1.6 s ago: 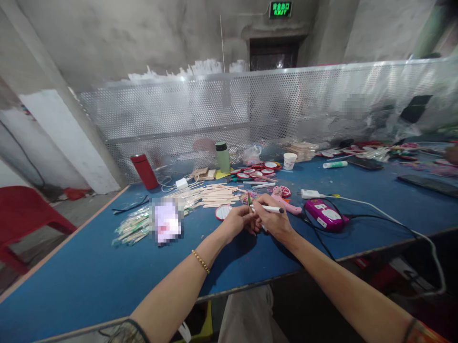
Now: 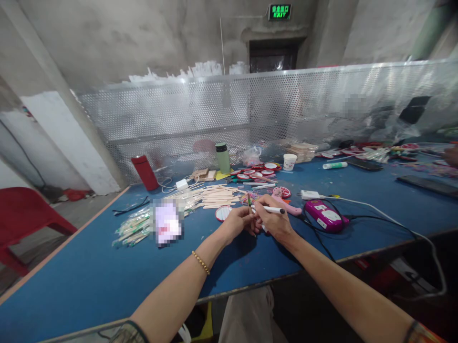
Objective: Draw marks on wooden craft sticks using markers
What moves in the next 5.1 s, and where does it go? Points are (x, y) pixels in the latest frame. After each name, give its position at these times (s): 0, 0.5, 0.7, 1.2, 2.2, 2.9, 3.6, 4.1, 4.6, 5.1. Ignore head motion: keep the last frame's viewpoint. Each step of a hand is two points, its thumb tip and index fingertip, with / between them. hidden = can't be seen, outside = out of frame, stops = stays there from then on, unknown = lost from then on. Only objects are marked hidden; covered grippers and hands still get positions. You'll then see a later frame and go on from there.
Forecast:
white marker with black end: (270, 209) (270, 209) (270, 209) (270, 209) (270, 209) (276, 209) (276, 202) (273, 212) (274, 207) (289, 202)
right hand: (253, 202)/(258, 209) (254, 200)/(259, 210) (253, 201)/(258, 210) (254, 200)/(259, 210) (252, 201)/(257, 210) (257, 199)/(260, 206) (259, 194)/(258, 194) (255, 201)/(256, 208) (259, 194)/(261, 201) (270, 190)/(270, 198)

